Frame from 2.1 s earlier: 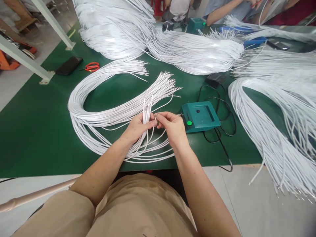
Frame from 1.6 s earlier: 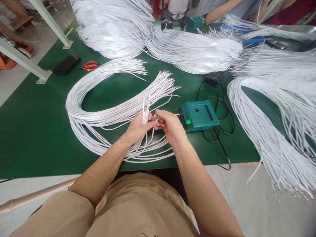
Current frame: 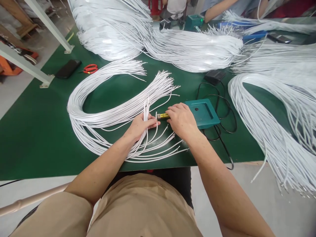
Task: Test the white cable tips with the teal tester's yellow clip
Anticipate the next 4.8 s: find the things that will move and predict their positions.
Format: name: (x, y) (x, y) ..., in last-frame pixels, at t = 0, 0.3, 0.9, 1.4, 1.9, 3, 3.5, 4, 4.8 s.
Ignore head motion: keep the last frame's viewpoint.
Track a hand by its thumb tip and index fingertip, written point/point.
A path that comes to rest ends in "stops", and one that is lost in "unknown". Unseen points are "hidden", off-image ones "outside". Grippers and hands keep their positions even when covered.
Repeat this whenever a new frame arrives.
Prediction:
left hand: (159, 120)/(151, 118) (159, 120)/(151, 118) (161, 121)/(154, 119) (159, 121)/(153, 120) (155, 120)/(146, 120) (157, 122)/(151, 119) (157, 123)/(151, 121) (156, 121)/(151, 119) (159, 120)/(158, 113)
right hand: (170, 115)/(166, 114) (170, 114)/(167, 110) (171, 115)/(168, 117) (181, 108)/(182, 97) (149, 136)/(146, 136) (158, 114)/(157, 116) (157, 107)/(158, 118) (158, 113)/(156, 115) (171, 114)/(169, 115)

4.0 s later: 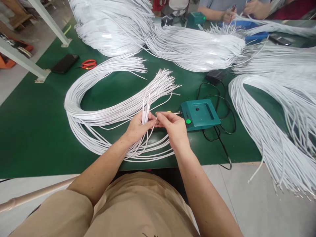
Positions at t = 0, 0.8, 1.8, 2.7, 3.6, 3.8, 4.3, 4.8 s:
bunch of white cables: (145, 118) (149, 118) (147, 116) (148, 116) (153, 115) (153, 116) (150, 116) (148, 117)
left hand: (157, 121)/(151, 118) (160, 119)/(158, 112) (158, 119)/(155, 113) (159, 121)/(156, 118) (163, 122)/(156, 117) (164, 122)/(157, 118) (160, 121)/(154, 118) (159, 120)/(154, 118)
right hand: (159, 113)/(157, 115) (171, 113)/(170, 115) (180, 109)/(183, 99) (154, 130)/(152, 135) (168, 115)/(169, 121) (169, 112)/(166, 116) (167, 110)/(161, 115) (163, 116)/(162, 118)

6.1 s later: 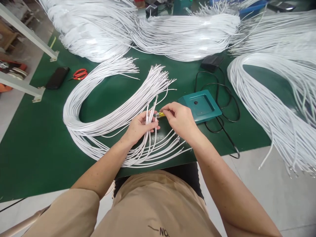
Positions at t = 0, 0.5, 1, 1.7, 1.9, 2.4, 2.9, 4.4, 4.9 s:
left hand: (159, 123)/(157, 113) (157, 123)/(156, 113) (158, 123)/(157, 112) (156, 121)/(154, 112) (157, 121)/(155, 112) (159, 120)/(155, 113) (158, 120)/(155, 114) (157, 128)/(150, 122) (156, 124)/(150, 120)
right hand: (166, 110)/(161, 114) (164, 114)/(162, 117) (162, 115)/(159, 120) (165, 112)/(163, 114) (170, 111)/(168, 114) (171, 110)/(168, 115) (180, 103)/(180, 92) (156, 118)/(157, 120) (154, 115)/(157, 120)

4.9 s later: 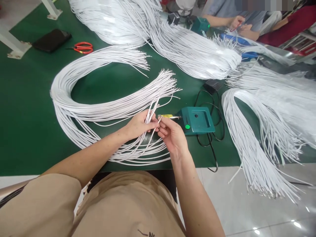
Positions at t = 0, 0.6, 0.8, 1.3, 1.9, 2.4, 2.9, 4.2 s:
bunch of white cables: (149, 118) (148, 118) (148, 118) (148, 118) (149, 118) (150, 118) (147, 115) (143, 112)
left hand: (159, 125)/(153, 120) (157, 124)/(154, 120) (158, 124)/(159, 114) (158, 122)/(158, 114) (159, 121)/(159, 112) (160, 122)/(158, 114) (157, 120)/(155, 113) (156, 117)/(149, 114)
right hand: (162, 117)/(163, 123) (163, 111)/(162, 120) (164, 113)/(161, 119) (163, 118)/(161, 119) (170, 118)/(166, 115) (173, 115)/(172, 108) (159, 120)/(156, 118) (154, 120)/(154, 126)

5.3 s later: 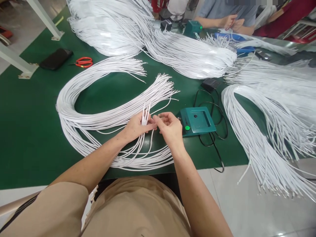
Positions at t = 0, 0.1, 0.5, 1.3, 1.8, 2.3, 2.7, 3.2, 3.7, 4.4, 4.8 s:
left hand: (158, 127)/(150, 121) (158, 127)/(150, 121) (157, 123)/(151, 122) (157, 123)/(149, 122) (157, 125)/(155, 119) (158, 126)/(161, 117) (159, 125)/(157, 115) (160, 126)/(158, 117) (158, 126)/(156, 116) (160, 127)/(158, 111) (160, 128)/(158, 111)
right hand: (159, 114)/(159, 117) (156, 117)/(158, 120) (159, 116)/(160, 121) (162, 120)/(161, 123) (160, 117)/(158, 119) (163, 121)/(159, 124) (171, 120)/(170, 121) (173, 119)/(170, 120) (181, 113)/(183, 103) (162, 109)/(159, 121) (160, 115)/(157, 120)

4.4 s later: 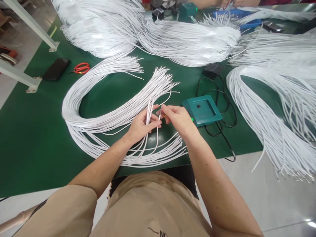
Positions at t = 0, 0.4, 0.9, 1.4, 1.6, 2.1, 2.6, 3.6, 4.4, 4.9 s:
bunch of white cables: (148, 119) (148, 120) (149, 120) (152, 121) (154, 123) (147, 120) (147, 120) (148, 119) (152, 120) (151, 118)
left hand: (161, 122)/(158, 106) (161, 123)/(159, 107) (161, 123)/(160, 109) (160, 123)/(162, 116) (161, 126)/(161, 119) (159, 120)/(151, 117) (159, 120)/(151, 118) (158, 119)/(160, 108) (160, 123)/(159, 114) (161, 120)/(158, 112)
right hand: (161, 104)/(160, 116) (159, 110)/(158, 116) (159, 116)/(159, 116) (175, 109)/(169, 116) (163, 113)/(165, 114) (158, 115)/(162, 120) (159, 108)/(160, 119) (160, 113)/(159, 117) (173, 113)/(171, 110) (173, 112)/(170, 113)

